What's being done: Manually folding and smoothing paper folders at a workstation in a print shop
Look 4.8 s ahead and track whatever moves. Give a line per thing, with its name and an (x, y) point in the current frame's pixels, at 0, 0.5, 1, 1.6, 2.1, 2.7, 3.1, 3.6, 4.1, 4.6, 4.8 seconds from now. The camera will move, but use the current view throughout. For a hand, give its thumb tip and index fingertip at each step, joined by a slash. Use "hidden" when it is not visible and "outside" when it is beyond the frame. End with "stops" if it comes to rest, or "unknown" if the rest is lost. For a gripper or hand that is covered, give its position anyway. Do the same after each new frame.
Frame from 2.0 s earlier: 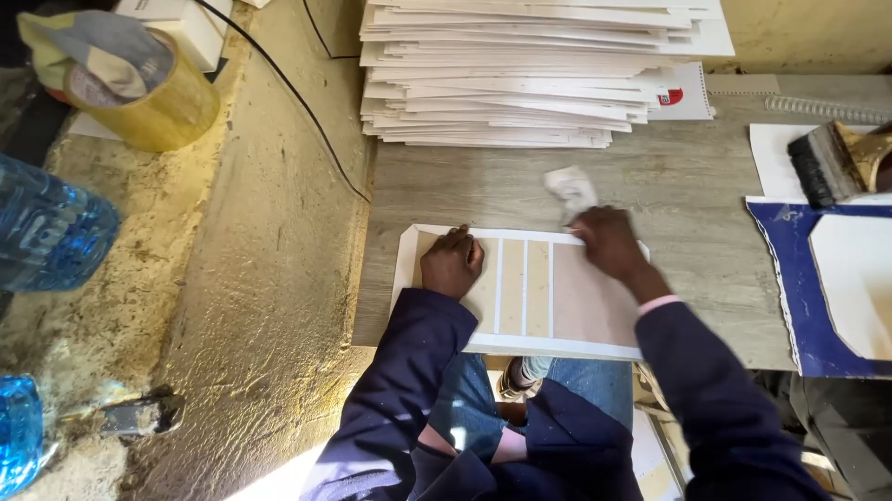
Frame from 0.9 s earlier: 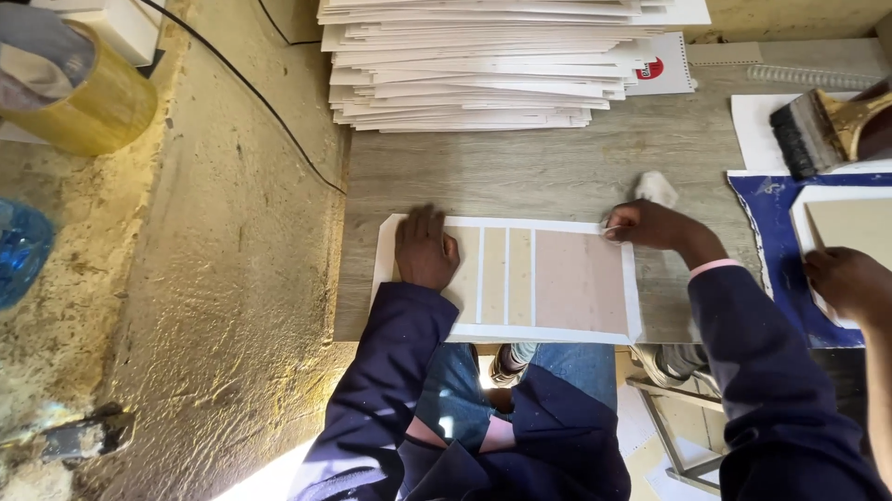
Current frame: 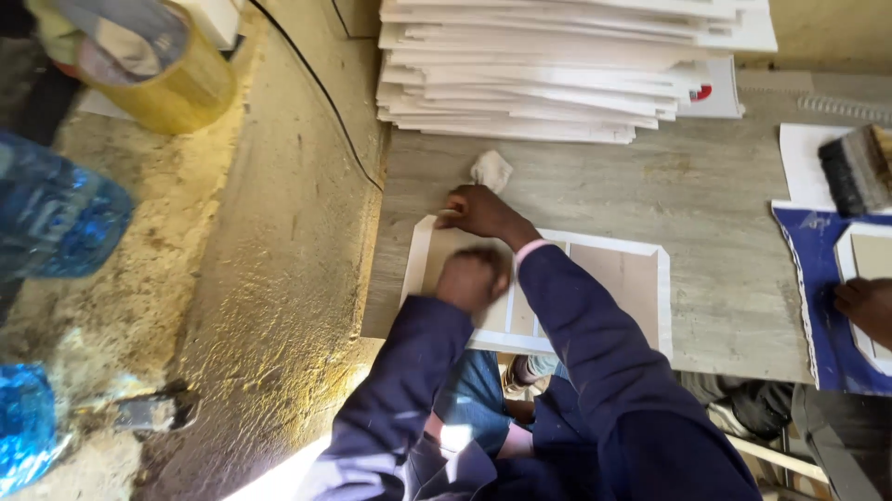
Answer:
white folder with pink and beige cardboard panels: (532, 289) (534, 348) (534, 333) (532, 328) (527, 337) (527, 342) (530, 341) (528, 329) (531, 331) stops
small white wiping cloth: (489, 174) (521, 159) stops
left hand: (505, 279)/(490, 272) (439, 343)/(424, 328) (465, 227)/(470, 212) (481, 207)/(485, 200) (465, 222)/(465, 216) (464, 233)/(466, 221) (473, 230)/(475, 226) (469, 213)/(473, 210) (484, 255)/(488, 238) (494, 247)/(499, 230) (495, 247)/(500, 230)
right hand: (437, 225)/(451, 216) (559, 270)/(565, 281) (593, 207)/(572, 205) (610, 212)/(607, 208) (601, 219)/(594, 216) (592, 221)/(589, 220) (599, 225)/(597, 226) (567, 214)/(568, 209) (500, 242)/(509, 211) (522, 257)/(534, 214) (530, 253)/(562, 220)

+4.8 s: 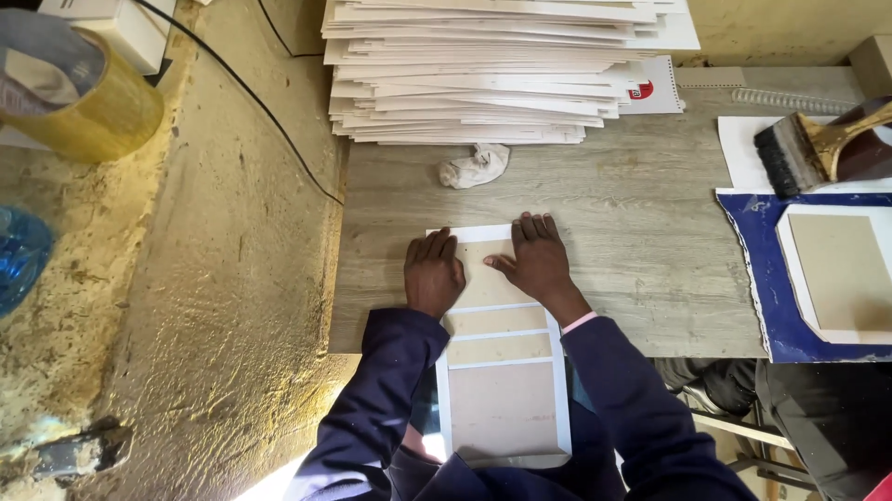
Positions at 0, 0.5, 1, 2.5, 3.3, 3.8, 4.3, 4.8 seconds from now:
white folder with pink and beige cardboard panels: (499, 335) (498, 336) (494, 336) (492, 346) (490, 353) (492, 355) stops
small white wiping cloth: (474, 167) (474, 167) (508, 201) (539, 167) stops
left hand: (453, 255)/(457, 238) (458, 256)/(456, 234) (450, 254)/(452, 245) (424, 248)/(436, 245) (423, 253)/(423, 245) (421, 263)/(422, 250) (419, 265)/(424, 263) (420, 268)/(432, 261)
right hand: (487, 258)/(517, 224) (472, 211)/(474, 206) (507, 246)/(506, 236) (556, 255)/(550, 251) (557, 242)/(551, 245) (554, 243)/(547, 250) (560, 245)/(556, 256) (559, 247)/(549, 257)

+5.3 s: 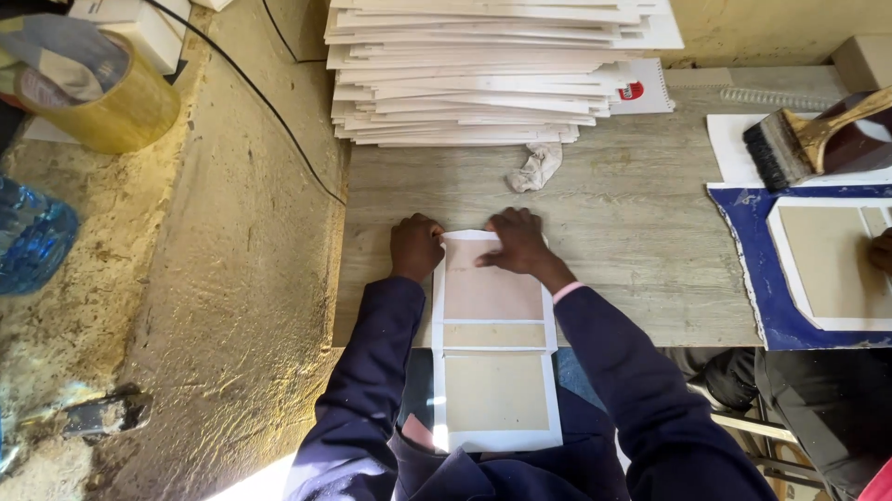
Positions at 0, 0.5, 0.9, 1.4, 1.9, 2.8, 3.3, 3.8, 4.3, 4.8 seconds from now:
white folder with pink and beige cardboard panels: (495, 338) (490, 343) (495, 343) (498, 344) (499, 344) (511, 358) (451, 180) (508, 251) (502, 245) (501, 246)
small white wiping cloth: (535, 167) (535, 167) (535, 167) (535, 167) (499, 213) (626, 220) (628, 222) (667, 245) (552, 199) (565, 228)
left hand: (439, 240)/(441, 235) (458, 258)/(455, 241) (461, 264)/(462, 249) (469, 259)/(472, 243) (463, 264)/(470, 259) (453, 346)/(454, 338) (468, 279)/(427, 183) (487, 263)/(472, 234) (489, 251)/(462, 222) (486, 248)/(461, 221)
right hand: (477, 263)/(489, 232) (470, 272)/(468, 255) (471, 266)/(500, 243) (490, 251)/(508, 261) (482, 254)/(491, 257) (595, 247)/(594, 240) (595, 252)/(595, 243) (683, 247)/(684, 240) (524, 234)/(525, 241) (528, 259)/(526, 263)

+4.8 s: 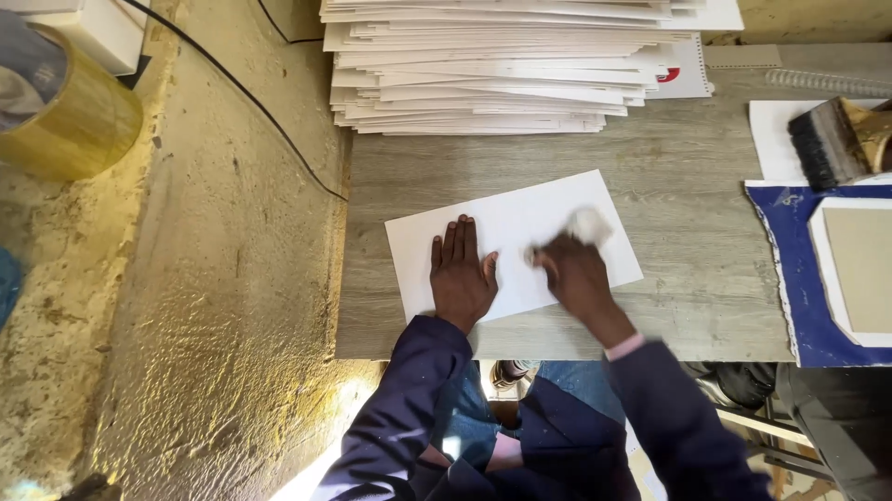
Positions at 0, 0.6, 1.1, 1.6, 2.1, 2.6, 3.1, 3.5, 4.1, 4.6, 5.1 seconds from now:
white folder with pink and beige cardboard panels: (513, 249) (511, 254) (510, 248) (511, 256) (514, 256) (510, 251) (509, 253) (509, 255) (509, 262) stops
small white wiping cloth: (583, 228) (552, 202) (580, 260) (552, 198) (533, 287) (536, 247) (523, 213) (519, 307) (589, 193) (596, 214) (530, 245)
left hand: (496, 251)/(469, 220) (481, 251)/(470, 220) (480, 249)/(470, 219) (478, 252)/(469, 222) (463, 252)/(453, 222) (469, 256)/(444, 228) (460, 255)/(442, 228) (461, 257)/(444, 228) (459, 262)/(447, 233) (457, 264)/(445, 235) (514, 277)/(488, 240)
right hand: (541, 261)/(539, 265) (501, 209)/(500, 211) (519, 286)/(527, 289) (495, 199)/(503, 203) (543, 270)/(539, 270) (493, 278)/(493, 279) (478, 233)/(479, 238) (522, 296)/(521, 296) (592, 181)/(602, 179) (600, 208)/(611, 209) (543, 232)/(542, 233)

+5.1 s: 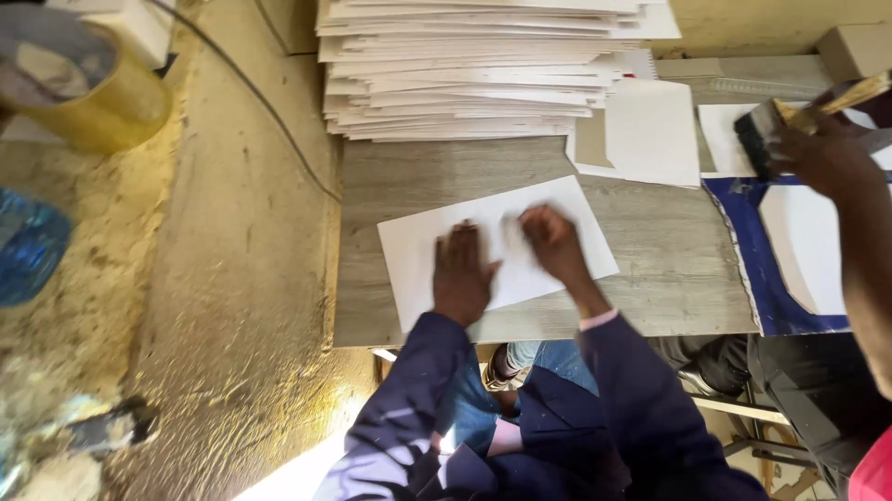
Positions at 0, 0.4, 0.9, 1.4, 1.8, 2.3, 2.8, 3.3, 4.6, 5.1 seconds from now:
white folder with pink and beige cardboard panels: (498, 253) (499, 253) (501, 255) (496, 253) (494, 254) (490, 259) (496, 256) (493, 254) (532, 273) outside
small white wiping cloth: (513, 231) (478, 209) (517, 200) (474, 232) (478, 190) (532, 203) (440, 304) (431, 316) (353, 296) (387, 279)
left hand: (500, 262)/(475, 229) (528, 272)/(515, 243) (524, 276)/(516, 248) (521, 270)/(510, 242) (524, 278)/(511, 248) (438, 273)/(426, 241) (428, 261)/(407, 232) (428, 258)/(411, 231) (351, 296)/(332, 266) (391, 280)/(392, 278)
right hand: (524, 220)/(523, 222) (476, 204)/(483, 203) (461, 207)/(461, 209) (468, 226)/(477, 197) (468, 194)/(475, 195) (528, 197)/(541, 196) (429, 320)/(439, 319) (432, 331)/(429, 330) (538, 351)/(524, 305) outside

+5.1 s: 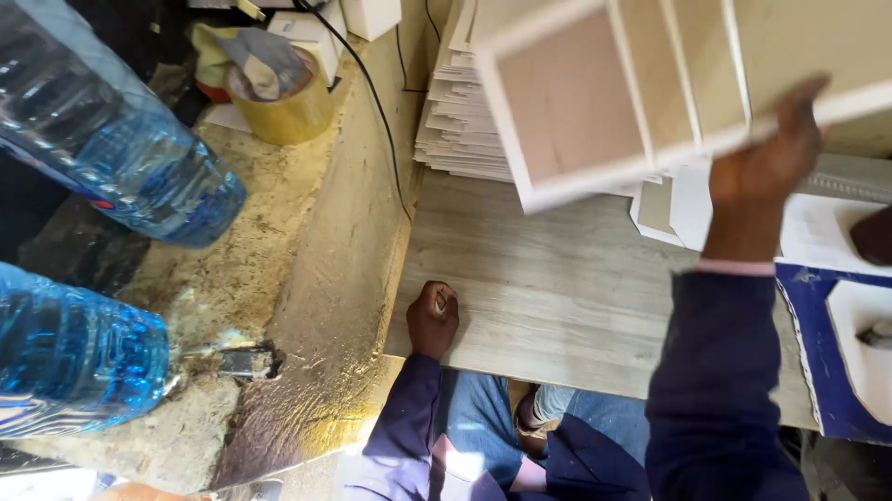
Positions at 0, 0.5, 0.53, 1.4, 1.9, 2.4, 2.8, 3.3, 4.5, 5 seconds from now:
white folder with pink and beige cardboard panels: (683, 77) (589, 42) (589, 42) (589, 42) (589, 42) (589, 42) (589, 42) (589, 42) (589, 42) hidden
small white wiping cloth: (440, 299) (442, 307) (440, 306) (465, 332) (449, 261) (434, 195) stops
white folder with beige cardboard panels: (675, 206) (675, 206) (675, 206) (701, 221) (687, 298) (620, 346) (553, 356) (612, 341) (541, 318) (536, 322)
left hand: (448, 299)/(451, 298) (451, 301)/(454, 302) (453, 301)/(455, 302) (459, 338)/(461, 340) (470, 244)/(459, 267) (492, 349)/(458, 393) (497, 365)/(492, 346) (510, 310)/(506, 300) (484, 262)/(479, 250) (525, 277)/(524, 268)
right hand: (810, 84)/(806, 65) (713, 186)/(723, 178) (725, 200)/(738, 198) (734, 251)/(731, 264) (724, 347)/(720, 347) (686, 379)/(671, 358) (624, 377)/(606, 345) (671, 338)/(634, 315) (568, 277)/(578, 261) (539, 287)/(548, 266)

